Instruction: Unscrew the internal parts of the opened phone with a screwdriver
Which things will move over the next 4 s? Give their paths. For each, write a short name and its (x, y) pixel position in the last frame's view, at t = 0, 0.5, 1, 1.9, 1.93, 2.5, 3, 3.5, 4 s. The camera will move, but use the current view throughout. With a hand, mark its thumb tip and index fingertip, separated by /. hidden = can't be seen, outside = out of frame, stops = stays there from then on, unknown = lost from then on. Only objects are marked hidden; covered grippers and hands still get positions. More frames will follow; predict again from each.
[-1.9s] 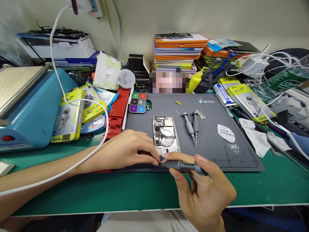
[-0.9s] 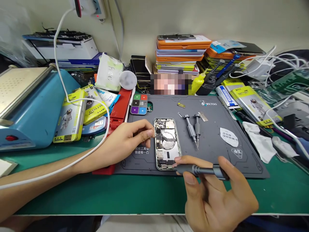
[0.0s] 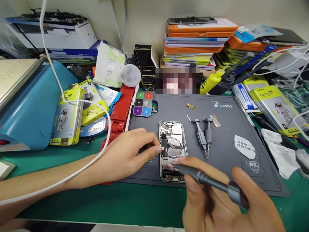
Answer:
gray precision screwdriver: (207, 180) (187, 166) (177, 166) (177, 169) (177, 168) (197, 167) (203, 174) (187, 176) (177, 178)
left hand: (160, 149)/(155, 157) (161, 148)/(154, 155) (161, 148)/(156, 155) (160, 148)/(155, 152) (160, 148)/(155, 153) (160, 154)/(159, 158) (162, 161)/(160, 162) (158, 150)/(157, 157) (159, 150)/(159, 158)
right hand: (189, 177)/(216, 163) (174, 165)/(189, 148) (171, 167)/(178, 156) (177, 176)/(187, 157) (179, 177)/(188, 156) (181, 169)/(215, 147) (185, 170)/(221, 147) (177, 175)/(182, 159) (173, 179)/(176, 166)

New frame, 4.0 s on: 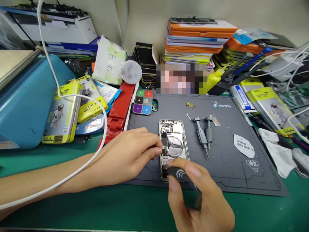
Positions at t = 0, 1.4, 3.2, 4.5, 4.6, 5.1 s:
gray precision screwdriver: (181, 175) (212, 175) (180, 196) (179, 191) (180, 190) (239, 200)
left hand: (160, 147)/(160, 155) (163, 164)/(163, 166) (165, 156)/(161, 163) (168, 166)/(163, 168) (168, 166)/(163, 169) (168, 172)/(168, 173)
right hand: (174, 177)/(181, 162) (194, 172)/(233, 146) (190, 196)/(174, 186) (176, 185)/(176, 181) (177, 186)/(180, 181) (204, 185)/(264, 184)

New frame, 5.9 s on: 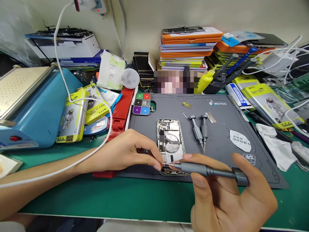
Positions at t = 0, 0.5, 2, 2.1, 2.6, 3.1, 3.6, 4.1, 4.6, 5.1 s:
gray precision screwdriver: (209, 171) (209, 170) (210, 167) (211, 167) (208, 165) (213, 171) (214, 177) (215, 176) (213, 179) (211, 170)
left hand: (163, 168)/(165, 169) (163, 166)/(165, 167) (161, 162)/(168, 166) (161, 162)/(169, 165) (162, 164)/(168, 167) (162, 164)/(167, 164) (162, 161)/(167, 163) (160, 160)/(167, 163) (160, 159)/(164, 161) (161, 163)/(169, 166)
right hand: (192, 167)/(228, 149) (191, 167)/(228, 149) (198, 166)/(229, 158) (197, 167)/(232, 159) (197, 165)/(225, 153) (194, 169)/(235, 162) (191, 169)/(231, 169) (190, 168)/(232, 168) (188, 172)/(228, 177) (203, 168)/(233, 163)

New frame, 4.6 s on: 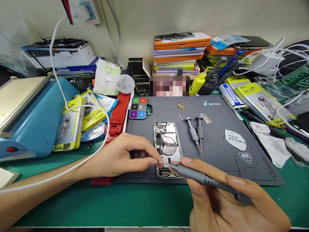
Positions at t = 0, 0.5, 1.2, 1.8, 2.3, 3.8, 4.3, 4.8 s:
gray precision screwdriver: (207, 180) (205, 171) (204, 169) (202, 168) (198, 166) (184, 161) (176, 162) (174, 163)
left hand: (157, 163)/(161, 164) (157, 166)/(165, 169) (158, 167)/(166, 170) (159, 172)/(167, 175) (159, 174)/(167, 175) (149, 127)/(153, 138) (145, 125)/(146, 140) (148, 130)/(146, 142)
right hand: (184, 174)/(218, 177) (197, 169)/(224, 163) (197, 169)/(223, 159) (199, 167)/(218, 153) (198, 163)/(213, 150) (175, 161)/(190, 142) (171, 161)/(177, 141) (171, 163)/(171, 145)

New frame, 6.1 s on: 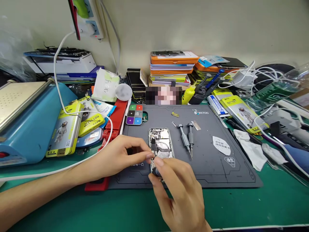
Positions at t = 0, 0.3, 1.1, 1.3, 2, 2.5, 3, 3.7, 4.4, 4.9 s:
gray precision screwdriver: (157, 171) (160, 170) (191, 169) (190, 169) (190, 164) (190, 165) (189, 163) (188, 162) stops
left hand: (154, 154)/(152, 161) (154, 154)/(152, 157) (153, 165)/(158, 164) (152, 165)/(157, 164) (152, 170)/(156, 169) (152, 166)/(154, 167) (151, 163)/(154, 167) (150, 161)/(156, 166) (151, 162)/(157, 166) (152, 163)/(156, 166)
right hand: (159, 171)/(153, 160) (158, 171)/(155, 156) (180, 169)/(214, 147) (177, 171)/(209, 147) (188, 166)/(207, 143) (185, 167)/(205, 145) (186, 165)/(204, 144) (185, 163)/(201, 142) (184, 163)/(201, 141) (186, 163)/(199, 143)

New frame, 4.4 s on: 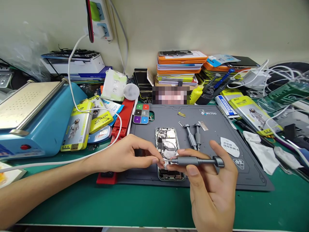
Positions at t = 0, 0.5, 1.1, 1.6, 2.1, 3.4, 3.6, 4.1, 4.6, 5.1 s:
gray precision screwdriver: (196, 161) (196, 160) (196, 160) (197, 162) (195, 160) (194, 159) (192, 159) (191, 160) stops
left hand: (159, 161)/(164, 164) (160, 161)/(164, 164) (160, 161)/(164, 166) (159, 159)/(162, 161) (160, 159)/(164, 164) (160, 165)/(167, 166) (160, 167)/(167, 168) (160, 170)/(164, 170) (159, 169)/(165, 170) (160, 173)/(167, 172)
right hand: (192, 162)/(210, 142) (195, 162)/(208, 143) (193, 162)/(207, 144) (193, 163)/(210, 147) (193, 161)/(206, 142) (193, 160)/(201, 140) (194, 158)/(201, 140) (192, 159)/(199, 140) stops

